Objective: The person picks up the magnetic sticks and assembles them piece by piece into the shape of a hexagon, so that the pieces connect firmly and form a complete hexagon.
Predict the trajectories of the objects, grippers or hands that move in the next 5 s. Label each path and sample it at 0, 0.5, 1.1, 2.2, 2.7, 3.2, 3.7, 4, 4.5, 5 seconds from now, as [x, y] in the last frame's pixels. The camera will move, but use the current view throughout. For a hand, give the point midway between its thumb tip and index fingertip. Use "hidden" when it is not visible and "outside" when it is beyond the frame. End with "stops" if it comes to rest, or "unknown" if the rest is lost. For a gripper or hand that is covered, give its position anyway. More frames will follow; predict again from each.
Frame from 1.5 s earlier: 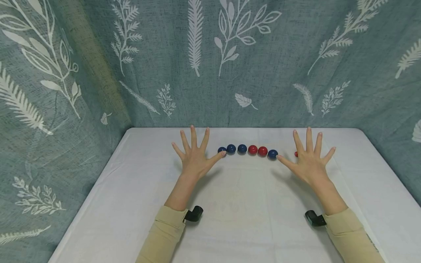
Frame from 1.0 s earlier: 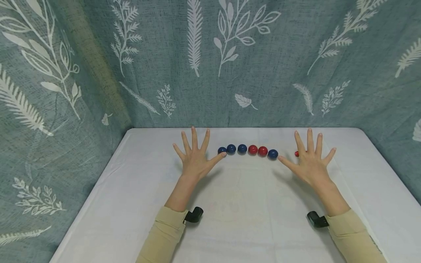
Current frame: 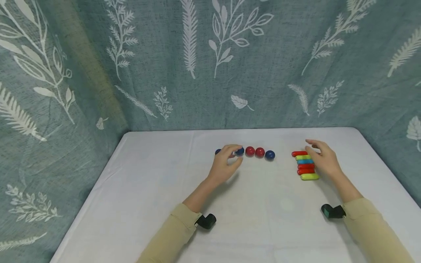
dark blue magnetic ball: [270, 155] [270, 155] [271, 155] [273, 166] [269, 171] [257, 177] [242, 185] [231, 189] [224, 192] [223, 192]
red magnetic stick: [299, 153] [299, 153] [299, 153] [299, 153] [299, 153] [299, 153] [299, 153] [299, 153] [298, 152] [290, 152]
left hand: [233, 151] [254, 155] [265, 152] [266, 164] [261, 170] [252, 176] [237, 182] [226, 186] [219, 189] [218, 188]
right hand: [294, 143] [291, 148] [293, 149] [293, 149] [293, 150] [293, 149] [293, 150] [293, 150] [291, 149] [279, 152]

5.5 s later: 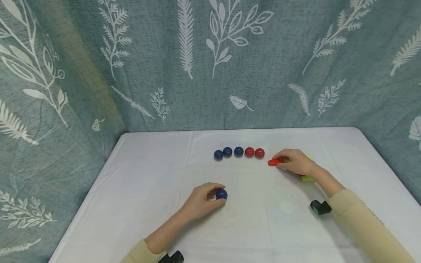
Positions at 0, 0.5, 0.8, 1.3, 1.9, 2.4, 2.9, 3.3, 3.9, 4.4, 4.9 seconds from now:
red magnetic stick: [275, 162] [259, 176] [248, 185] [238, 192] stops
red magnetic ball: [259, 153] [259, 153] [259, 153] [259, 153] [259, 153] [259, 153] [259, 153] [260, 154] [256, 169] [251, 183] [250, 187]
right hand: [265, 162] [249, 175] [238, 184] [227, 191] [225, 192] [239, 164] [248, 152] [248, 153] [245, 169] [240, 182] [238, 186]

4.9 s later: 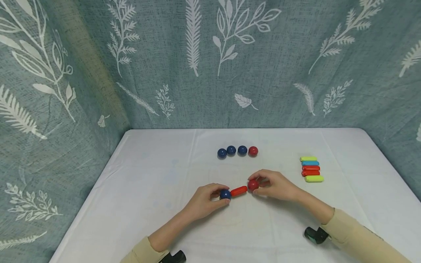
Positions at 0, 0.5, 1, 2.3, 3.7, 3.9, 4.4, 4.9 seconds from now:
red magnetic stick: [239, 191] [239, 191] [237, 192] [231, 194] [230, 195] stops
red magnetic ball: [253, 186] [251, 186] [250, 188] [243, 192] [241, 193] [241, 193] [240, 192] [237, 193]
yellow magnetic stick: [309, 159] [309, 159] [309, 159] [309, 159] [265, 179] [258, 185] [253, 189] [251, 190]
right hand: [242, 184] [240, 185] [240, 186] [297, 155] [253, 179] [247, 184] [242, 188] [240, 190]

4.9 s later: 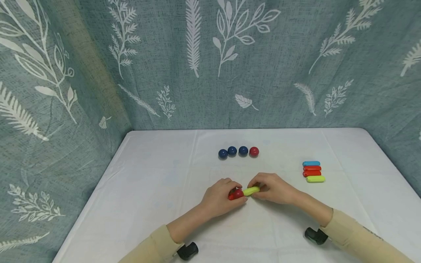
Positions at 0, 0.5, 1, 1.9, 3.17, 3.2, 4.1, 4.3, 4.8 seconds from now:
dark blue magnetic ball: hidden hidden hidden hidden [198, 201] [198, 201] [193, 203] stops
red magnetic stick: [230, 197] hidden hidden hidden [207, 199] [207, 199] [203, 200] [201, 199] [199, 200]
red magnetic ball: [238, 194] [234, 194] [233, 195] [227, 192] hidden hidden hidden hidden hidden
yellow magnetic stick: [251, 191] [247, 193] [247, 193] [242, 190] [242, 189] [242, 189] [238, 191] [237, 191] [235, 192]
red magnetic ball: [254, 152] [254, 152] [254, 152] [256, 178] [253, 186] [253, 186] [249, 189] stops
light blue magnetic stick: [311, 164] [311, 164] [311, 164] [311, 164] [311, 164] [311, 164] [311, 164] [311, 164] [303, 161]
left hand: [234, 192] [233, 194] [233, 194] [227, 191] [240, 185] [241, 185] [240, 188] stops
right hand: [241, 190] [243, 165] [245, 149] [245, 177] [244, 185] [245, 185] [293, 158] [297, 158] [289, 159]

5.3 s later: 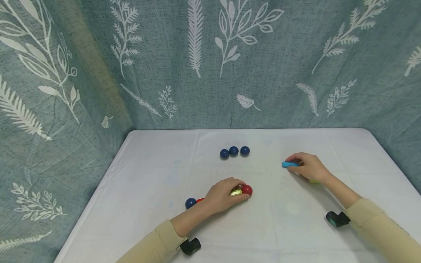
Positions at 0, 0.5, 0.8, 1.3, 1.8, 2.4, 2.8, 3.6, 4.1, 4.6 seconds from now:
dark blue magnetic ball: [191, 203] [190, 203] [189, 203] [189, 204] [187, 204] [187, 205] [187, 205] [177, 205] stops
red magnetic stick: [200, 200] [199, 201] [199, 201] [199, 201] [201, 202] [201, 202] [200, 202] [191, 202] stops
red magnetic ball: [247, 190] [246, 191] [246, 191] [246, 191] [244, 190] [244, 190] [243, 191] [234, 192] [234, 192] hidden
light blue magnetic stick: [290, 164] [267, 181] [260, 188] [259, 190] [257, 191] [258, 190] [257, 191] [248, 191] stops
dark blue magnetic ball: [245, 151] [245, 151] [245, 151] [245, 151] [245, 151] [245, 151] [245, 151] [262, 180] [262, 190] [261, 190]
right hand: [276, 163] [254, 179] [247, 186] [246, 188] [246, 181] [238, 148] [235, 149] [249, 179] [250, 188] [251, 187]

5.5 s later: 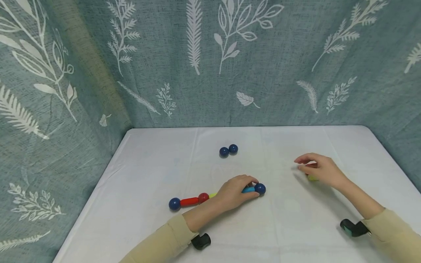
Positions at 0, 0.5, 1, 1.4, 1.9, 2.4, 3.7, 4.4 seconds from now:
dark blue magnetic ball: [174, 204] [172, 205] [171, 205] [170, 206] [167, 208] [166, 208] [155, 209] [155, 210]
red magnetic stick: [189, 202] [187, 203] [186, 203] [185, 203] [182, 205] [180, 205] [171, 207] [171, 207]
red magnetic ball: [203, 197] [200, 198] [199, 198] [199, 199] [196, 199] [195, 200] [185, 203] [185, 203]
yellow magnetic stick: [212, 195] [209, 196] [209, 196] [207, 197] [204, 197] [203, 197] [199, 199] [199, 199]
light blue magnetic stick: [249, 190] [245, 191] [245, 192] [244, 191] [240, 190] [240, 191] hidden hidden
dark blue magnetic ball: [260, 188] [257, 190] [257, 190] [256, 190] [253, 189] [251, 188] [241, 188] [241, 189]
red magnetic stick: [312, 166] [312, 166] [306, 162] [288, 169] [269, 184] [265, 186] [257, 190] [257, 189]
right hand: [285, 163] [299, 162] [291, 161] [274, 169] [255, 183] [251, 186] [230, 148] [227, 154]

